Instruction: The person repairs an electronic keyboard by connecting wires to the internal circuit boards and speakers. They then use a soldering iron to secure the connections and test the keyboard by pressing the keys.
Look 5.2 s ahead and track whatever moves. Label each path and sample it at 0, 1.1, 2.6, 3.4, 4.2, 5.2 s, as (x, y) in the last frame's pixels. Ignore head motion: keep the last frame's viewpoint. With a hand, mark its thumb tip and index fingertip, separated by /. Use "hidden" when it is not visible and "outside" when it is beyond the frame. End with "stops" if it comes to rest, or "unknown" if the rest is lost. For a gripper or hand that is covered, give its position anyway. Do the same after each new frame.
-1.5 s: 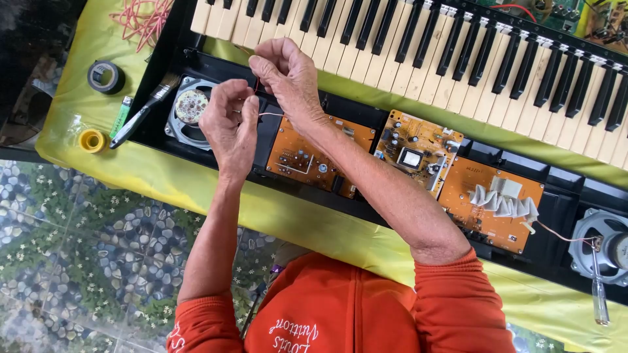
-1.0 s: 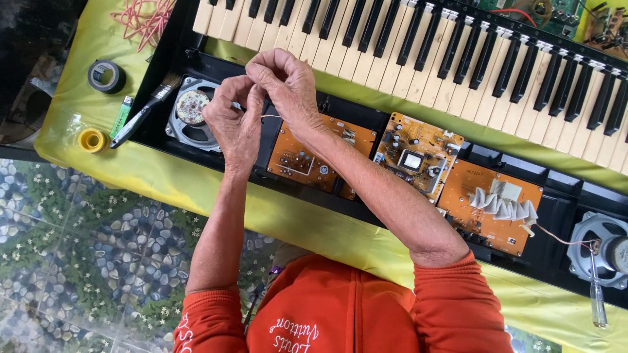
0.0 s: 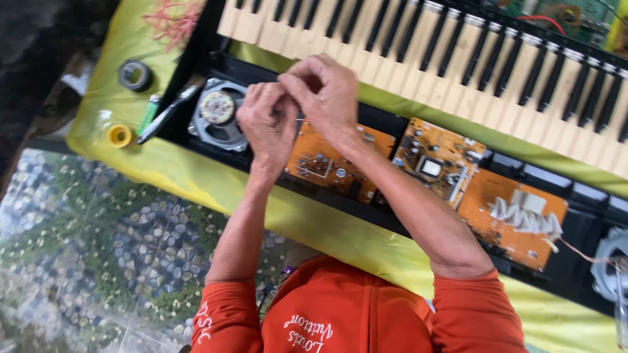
short thin red wire: hidden (288, 89) (270, 89) (265, 80) (284, 84) (312, 97)
small blue-gray blade: hidden hidden (255, 120) (248, 121) (264, 120) (297, 124)
left hand: (284, 98)/(289, 97) (285, 88)/(280, 95) (268, 87)/(272, 100) (267, 86)/(266, 83) (287, 90)/(286, 95) (309, 97)/(310, 105)
right hand: (283, 77)/(290, 81) (283, 64)/(293, 77) (268, 74)/(272, 81) (272, 110)/(274, 106) (311, 89)/(316, 93) (318, 91)/(319, 94)

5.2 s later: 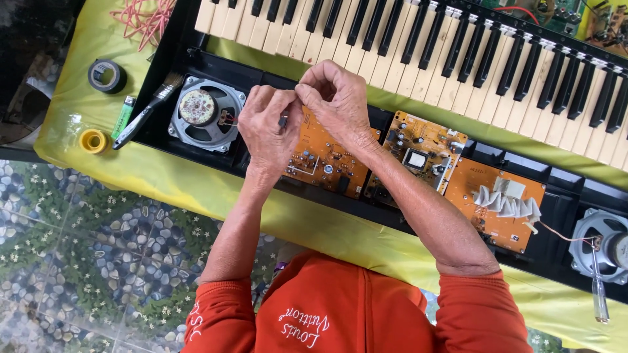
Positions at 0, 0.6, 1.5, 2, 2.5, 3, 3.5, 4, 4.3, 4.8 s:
short thin red wire: (296, 93) (296, 96) (257, 79) (252, 84) (259, 98) (274, 99) stops
small blue-gray blade: (283, 121) (281, 123) (239, 116) (228, 116) (233, 121) (244, 120) (253, 120) (261, 119) (262, 118) hidden
left hand: (293, 92)/(295, 101) (289, 94)/(294, 102) (259, 81)/(261, 82) (255, 81)/(257, 90) (247, 97)/(254, 97) (266, 112)/(262, 111) (266, 110)/(261, 114) (266, 129)/(258, 109) (255, 125)/(257, 112) (267, 124)/(255, 109)
right hand: (302, 86)/(303, 90) (297, 86)/(298, 89) (260, 109)/(261, 104) (255, 106)/(254, 104) (262, 93)/(267, 94) (279, 87)/(282, 87) (296, 74)/(297, 74) (291, 75)/(291, 76) stops

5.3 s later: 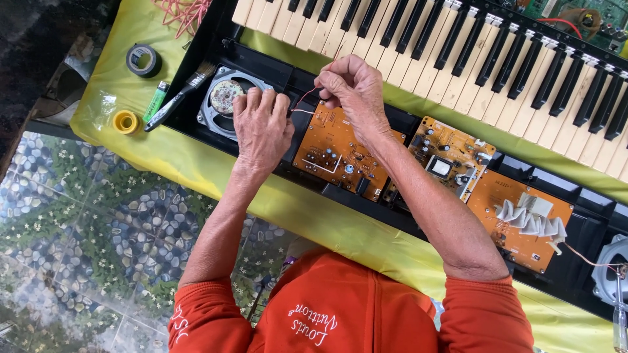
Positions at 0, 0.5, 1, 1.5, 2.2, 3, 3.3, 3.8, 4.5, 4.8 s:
left hand: (283, 117)/(281, 107) (283, 108)/(282, 111) (274, 111)/(280, 109) (270, 104)/(277, 107) (288, 122)/(286, 120) (285, 100)/(285, 106) (284, 114)/(294, 98) (279, 115)/(290, 103) (274, 128)/(288, 104) (270, 130)/(286, 106)

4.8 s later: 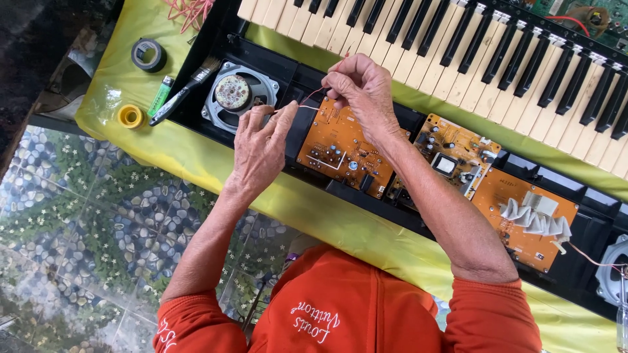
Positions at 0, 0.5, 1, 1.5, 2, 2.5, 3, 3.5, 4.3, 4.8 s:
short thin red wire: (316, 91) (316, 91) (320, 94) (328, 88) (325, 90) (320, 88) (308, 86) (313, 84) (326, 97) (325, 107)
small blue-gray blade: hidden hidden hidden hidden hidden (301, 114) (280, 93) hidden hidden hidden
left hand: (275, 125)/(292, 102) (276, 127)/(293, 110) (318, 96)/(315, 90) (324, 84)/(320, 90) (314, 90)/(318, 99) (320, 84)/(314, 88) (306, 85)/(308, 87) (310, 89)/(318, 83) (320, 111)/(330, 87) (320, 109)/(328, 101)
right hand: (331, 74)/(333, 75) (331, 75)/(333, 75) (322, 80)/(323, 82) (330, 80)/(329, 78) (329, 81)/(329, 82) (325, 84)/(325, 82) (374, 152)/(372, 148) (401, 178)/(399, 174) (351, 95)/(341, 97) (335, 120)/(332, 114)

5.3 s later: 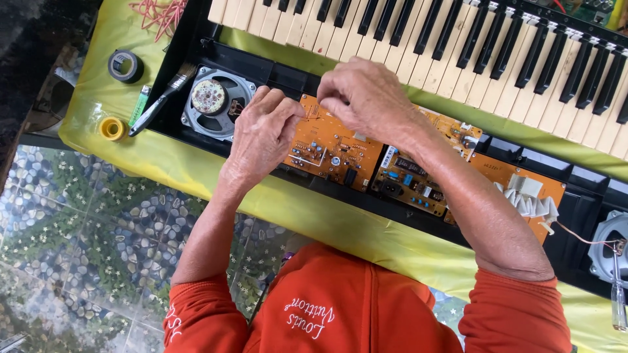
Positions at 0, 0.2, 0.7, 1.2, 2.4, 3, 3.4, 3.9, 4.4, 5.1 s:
short thin red wire: (312, 111) (308, 115) (305, 110) (305, 107) (306, 111) (305, 127) (303, 134) (306, 131) (301, 136) (282, 133)
small blue-gray blade: hidden hidden hidden hidden hidden (275, 141) (279, 152) hidden hidden (259, 153)
left hand: (290, 109)/(296, 116) (296, 109)/(294, 119) (300, 113)/(299, 114) (292, 103)/(297, 106) (296, 107)/(301, 106) (302, 124)/(301, 128) (292, 129)/(293, 132) (297, 137)/(297, 138) (293, 132)/(296, 130) (277, 131)/(281, 132)
right hand: (323, 102)/(329, 106) (314, 113)/(327, 113) (316, 106)/(325, 108) (318, 111)/(317, 111) (312, 112)/(313, 110) (308, 121)/(322, 129) (315, 130)/(319, 137) (314, 120)/(316, 127) (304, 137)/(302, 134) (289, 137)/(296, 138)

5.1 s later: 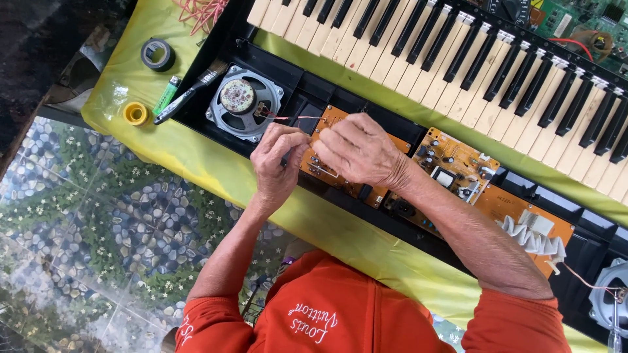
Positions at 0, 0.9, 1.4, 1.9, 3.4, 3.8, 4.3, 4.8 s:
short thin red wire: (311, 142) (315, 147) (317, 138) (321, 138) (315, 137) (314, 140) (321, 138) (330, 139)
left hand: (307, 139)/(311, 140) (311, 146)/(314, 144) (312, 138)/(315, 139) (319, 136)/(320, 136) (312, 138)/(309, 137) (311, 138)/(310, 138) (318, 137)/(319, 138) (320, 142)/(319, 151)
right hand: (318, 147)/(324, 148) (317, 142)/(320, 147) (320, 140)/(319, 138) (326, 135)/(325, 138) (317, 136)/(320, 137) (315, 141)/(318, 136) (327, 140)/(327, 135) (359, 133)/(357, 130)

